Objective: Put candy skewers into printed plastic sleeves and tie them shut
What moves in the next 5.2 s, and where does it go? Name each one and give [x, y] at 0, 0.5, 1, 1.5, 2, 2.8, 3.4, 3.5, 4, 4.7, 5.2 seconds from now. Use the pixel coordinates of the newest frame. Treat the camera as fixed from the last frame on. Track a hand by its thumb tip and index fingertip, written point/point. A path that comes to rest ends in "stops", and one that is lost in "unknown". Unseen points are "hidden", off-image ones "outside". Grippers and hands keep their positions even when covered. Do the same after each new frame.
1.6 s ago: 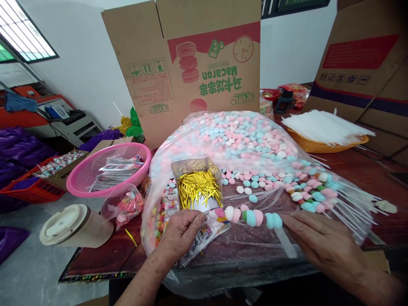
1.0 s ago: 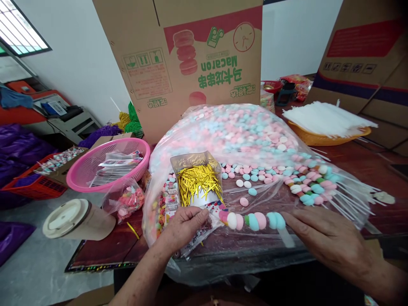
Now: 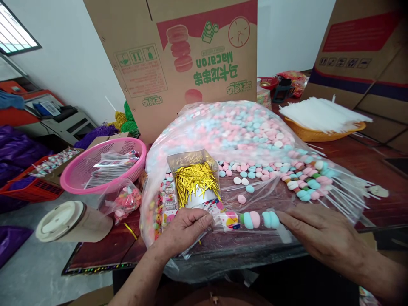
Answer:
pastel candy skewer: [250, 220] [230, 229] [209, 223] [188, 218] [188, 217] [184, 216] [174, 208] [179, 205] [195, 223] [191, 263] [180, 256]
printed plastic sleeve: [222, 220] [219, 227] [200, 220] [180, 212] [187, 216] [184, 216] [174, 208] [179, 205] [199, 222] [191, 263] [180, 257]
left hand: [212, 216]/[205, 236] [235, 249]/[226, 233] [236, 250]/[242, 218] [173, 187]/[177, 188] [175, 192]/[180, 197] [162, 197]/[180, 202] [195, 206]/[209, 221] [208, 224]/[216, 226] [202, 232]/[200, 220] [211, 239]/[209, 253] [207, 259]/[210, 261]
right hand: [298, 219]/[276, 218] [262, 229]/[252, 234] [229, 232]/[222, 237] [210, 237]/[207, 245] [204, 237]/[204, 249] [203, 241]/[193, 224] [202, 229]/[197, 231] [206, 224]/[204, 234] [217, 219]/[229, 236] [211, 227]/[207, 228] [212, 257]/[221, 273]

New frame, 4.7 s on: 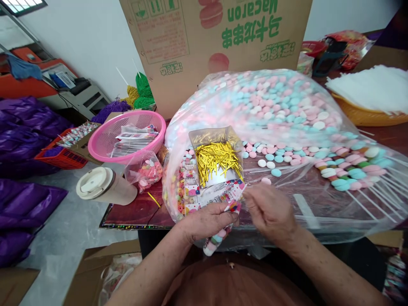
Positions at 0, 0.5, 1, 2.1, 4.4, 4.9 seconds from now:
pastel candy skewer: [221, 232] [207, 225] [196, 219] [211, 223] hidden hidden
printed plastic sleeve: [221, 232] [207, 226] [196, 220] [210, 225] hidden hidden
printed plastic sleeve: hidden hidden hidden hidden [229, 188] [229, 179]
left hand: [240, 214]/[238, 226] [233, 231]/[236, 233] [201, 197]/[198, 197] [219, 204]/[221, 206] [230, 193]/[223, 190] [226, 190]/[227, 189]
right hand: [243, 202]/[236, 203] [238, 229]/[248, 244] [226, 164]/[229, 168] [220, 207]/[216, 209] unknown

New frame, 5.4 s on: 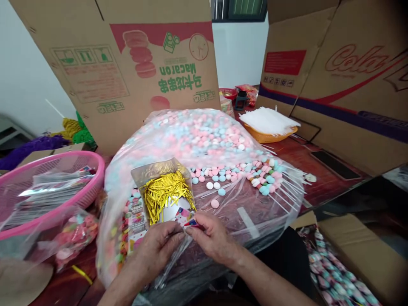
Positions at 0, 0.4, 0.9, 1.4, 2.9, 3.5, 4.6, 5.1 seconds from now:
printed plastic sleeve: [184, 223] [193, 226] [175, 231] [188, 242] [166, 229] [172, 238] hidden [138, 281]
pastel candy skewer: hidden hidden [247, 188] [211, 235] [166, 229] [170, 241] hidden [138, 281]
left hand: [184, 237]/[183, 239] [190, 236]/[190, 243] [166, 243]/[175, 232] [179, 247]/[187, 234] [187, 250]/[192, 250] [173, 242]/[180, 247] [169, 293]/[173, 292] [143, 252]/[146, 252]
right hand: [188, 228]/[191, 237] [233, 191]/[236, 207] [272, 195]/[264, 192] [255, 225]/[235, 226] [186, 253]/[187, 270] [192, 227]/[190, 219] [176, 284]/[181, 293] [176, 202]/[179, 207]

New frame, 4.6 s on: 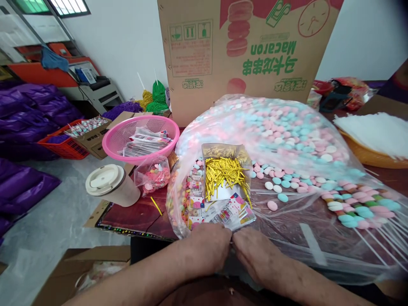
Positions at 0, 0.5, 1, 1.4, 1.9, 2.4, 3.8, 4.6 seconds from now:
printed plastic sleeve: hidden [205, 228] [213, 229] [215, 231] [217, 249] [225, 217] [286, 221] hidden
pastel candy skewer: hidden [205, 228] [214, 227] [217, 229] [218, 243] [227, 217] [289, 224] hidden
gold twist tie: hidden hidden [214, 204] [215, 207] [226, 216] hidden hidden hidden
left hand: [224, 252]/[226, 252] [213, 209]/[210, 211] [223, 207]/[222, 208] [222, 210]/[224, 214] [227, 219]/[224, 224] [199, 189]/[211, 190] [273, 226]/[264, 203] [250, 215]/[241, 188]
right hand: [233, 249]/[235, 258] [235, 183]/[237, 189] [220, 210]/[217, 215] [226, 212]/[221, 203] [227, 220]/[232, 233] [239, 228]/[231, 230] [348, 274]/[333, 270] [250, 207]/[246, 209]

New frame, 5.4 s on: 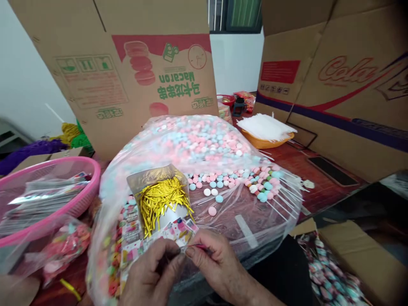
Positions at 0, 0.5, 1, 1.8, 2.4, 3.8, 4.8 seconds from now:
printed plastic sleeve: [188, 248] [212, 248] [195, 254] [168, 262] [187, 273] [162, 271] [180, 279]
pink candy skewer: hidden hidden hidden [202, 250] [197, 266] [181, 267] [185, 277]
right hand: [188, 248]/[190, 260] [213, 235]/[227, 254] [290, 185]/[283, 188] [243, 242]/[225, 240] [225, 254]/[216, 261] [211, 260]/[205, 268] [202, 274]/[195, 285]

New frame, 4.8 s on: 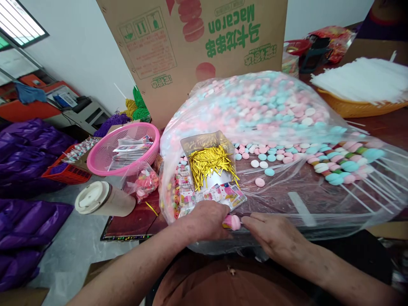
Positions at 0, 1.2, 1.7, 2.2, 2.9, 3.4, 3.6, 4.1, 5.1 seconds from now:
printed plastic sleeve: [227, 223] [228, 214] [210, 236] [198, 231] [185, 226] [188, 223] [187, 227] [185, 212] [205, 214]
pink candy skewer: [232, 223] [225, 218] [211, 234] [233, 239] [185, 223] [188, 220] [186, 224] [185, 210] [205, 211]
gold twist tie: hidden hidden hidden hidden hidden hidden hidden [200, 164] [202, 189]
left hand: [232, 236]/[225, 223] [233, 221]/[229, 227] [227, 221]/[222, 235] [219, 241]/[221, 235] [190, 200]/[190, 203] [192, 199]/[190, 199] [189, 202]/[187, 201] [187, 191]/[187, 190] [206, 191]/[204, 190]
right hand: [250, 224]/[241, 230] [231, 215]/[232, 224] [233, 195]/[230, 200] [226, 241]/[236, 256] [216, 161]/[216, 165] [221, 165]/[220, 170] [214, 165]/[213, 168] [199, 167]/[202, 166] [221, 192]/[203, 175]

